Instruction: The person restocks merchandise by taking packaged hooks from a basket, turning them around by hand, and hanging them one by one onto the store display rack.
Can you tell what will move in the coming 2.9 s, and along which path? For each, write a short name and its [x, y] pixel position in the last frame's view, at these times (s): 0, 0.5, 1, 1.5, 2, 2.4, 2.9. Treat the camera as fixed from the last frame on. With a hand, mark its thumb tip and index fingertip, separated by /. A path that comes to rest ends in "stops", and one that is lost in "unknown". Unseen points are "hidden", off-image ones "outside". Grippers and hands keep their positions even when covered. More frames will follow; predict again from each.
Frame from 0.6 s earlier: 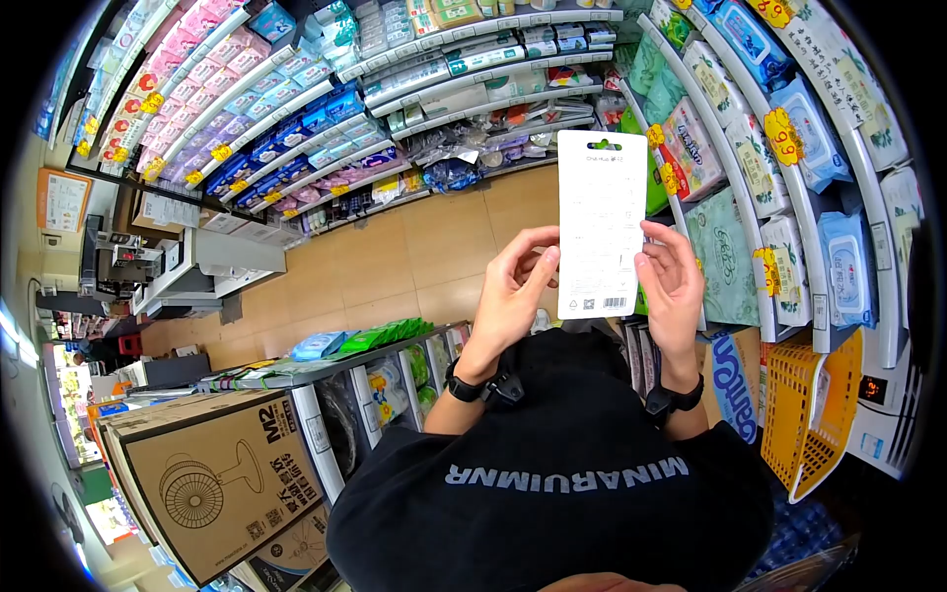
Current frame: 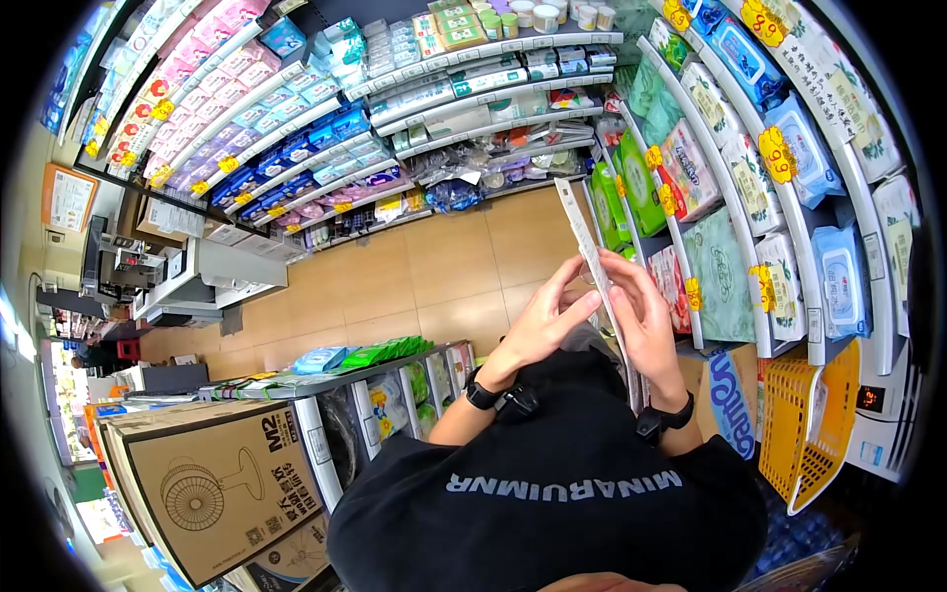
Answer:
white and teal carded pack of hooks: [590, 260] [588, 251] [604, 213] [597, 105] [596, 57] [570, 41] outside
left hand: [596, 297]/[590, 255] [586, 281]/[569, 246] [568, 228]/[566, 211] [570, 116]/[564, 108] [572, 58]/[565, 52] [547, 42]/[541, 36] outside
right hand: [611, 291]/[607, 258] [617, 291]/[615, 261] [642, 240]/[639, 224] [636, 126]/[630, 116] [630, 76]/[625, 70] [604, 56]/[600, 52] [573, 4]/[571, 2]

